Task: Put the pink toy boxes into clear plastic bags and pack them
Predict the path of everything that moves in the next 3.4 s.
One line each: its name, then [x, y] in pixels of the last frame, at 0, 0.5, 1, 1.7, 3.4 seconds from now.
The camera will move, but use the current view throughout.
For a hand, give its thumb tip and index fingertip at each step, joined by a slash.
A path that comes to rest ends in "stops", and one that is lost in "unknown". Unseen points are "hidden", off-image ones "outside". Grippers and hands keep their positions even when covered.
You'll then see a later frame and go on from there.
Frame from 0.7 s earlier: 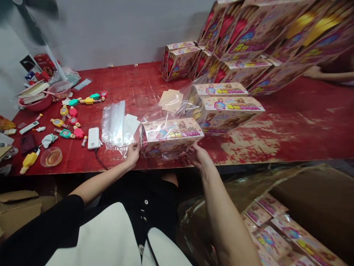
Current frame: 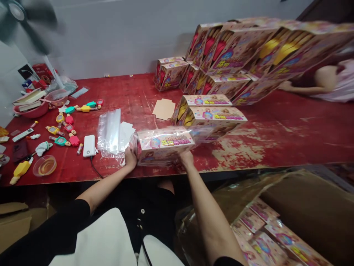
pink toy box: [164, 146] [178, 182] [149, 161] [124, 157] [124, 157]
clear plastic bag: [164, 144] [176, 174] [157, 147] [142, 145] [142, 144]
left hand: [135, 145]/[134, 149] [136, 124]/[136, 128] [129, 141]/[126, 126] [120, 122]/[105, 110] [121, 112]/[113, 93]

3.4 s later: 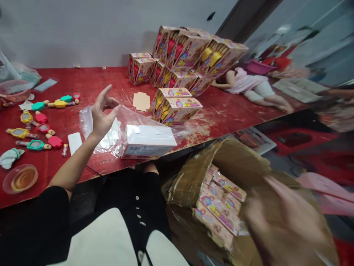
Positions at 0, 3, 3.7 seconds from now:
pink toy box: [149, 141] outside [225, 180]
clear plastic bag: [145, 133] [319, 167] [222, 180]
left hand: [122, 104]/[110, 83] [224, 167]/[230, 124] [165, 158]/[160, 151]
right hand: [230, 179]/[244, 159] [333, 217]/[334, 163] [218, 177]/[216, 170]

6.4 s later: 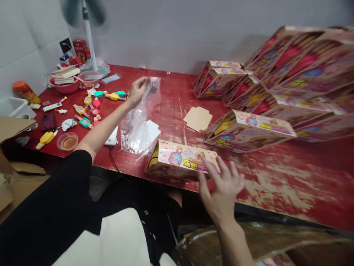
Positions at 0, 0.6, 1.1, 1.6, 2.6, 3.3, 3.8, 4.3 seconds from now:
pink toy box: [184, 161] [184, 161] [184, 161] [184, 161] [184, 161] [184, 161] [184, 161] [206, 175]
clear plastic bag: [143, 109] [271, 141] [264, 175] [231, 142] [201, 112] [193, 150] [202, 157] [205, 158]
left hand: [148, 80]/[149, 88] [185, 116]/[182, 102] [243, 164]/[226, 154] [222, 133]/[213, 117] [168, 119]/[175, 120] [152, 163]/[153, 162] [147, 181]/[145, 182] [157, 161]/[150, 161]
right hand: [198, 170]/[201, 158] [256, 144]/[236, 139] [256, 167]/[263, 159] unknown

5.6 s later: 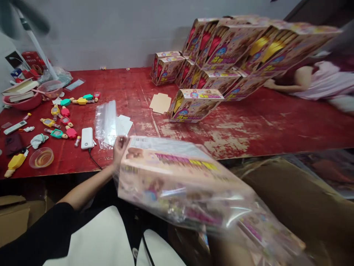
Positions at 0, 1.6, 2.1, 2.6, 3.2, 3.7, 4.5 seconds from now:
pink toy box: [180, 181] [154, 140] [154, 140] [154, 140] [154, 140] [154, 140] [172, 141]
clear plastic bag: [191, 192] [147, 134] [148, 131] [154, 132] [154, 137] [153, 138] [168, 141]
left hand: [132, 130]/[129, 135] [126, 106]/[109, 90] [122, 105]/[113, 89] [140, 150]/[145, 146] [134, 114]/[138, 123] [111, 129]/[113, 132] [126, 142]/[135, 119]
right hand: [200, 137]/[195, 140] [122, 108]/[119, 104] unknown

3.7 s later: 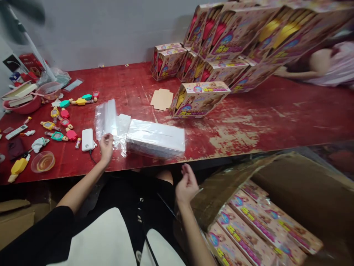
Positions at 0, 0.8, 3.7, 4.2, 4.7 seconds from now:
pink toy box: [156, 138] [175, 141] hidden hidden [276, 228]
pink toy box: [200, 99] [200, 99] [198, 102] [166, 142] [157, 145]
clear plastic bag: [155, 137] [170, 141] hidden hidden [276, 228]
clear plastic bag: hidden hidden hidden [109, 125] [109, 95]
left hand: [111, 131]/[113, 133] [124, 146]/[134, 120] [182, 123]/[172, 113] [120, 130]/[119, 128] [94, 53]/[104, 65]
right hand: [188, 172]/[187, 162] [243, 168]/[199, 143] [220, 104]/[214, 111] [191, 149]/[189, 146] [187, 151]/[192, 140]

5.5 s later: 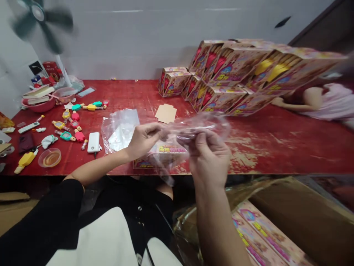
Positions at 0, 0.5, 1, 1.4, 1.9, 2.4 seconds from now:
clear plastic bag: [185, 139] [229, 91] [237, 93] [173, 112] [165, 148] [161, 143]
left hand: [169, 132]/[166, 135] [208, 83]/[219, 62] [200, 84]/[196, 85] [143, 109]/[153, 101] [133, 145]/[137, 143] [131, 164]/[133, 165]
right hand: [199, 131]/[196, 133] [230, 112]/[244, 91] [251, 99]/[261, 89] [202, 118]/[203, 106] [190, 165]/[188, 152] [176, 181]/[172, 170]

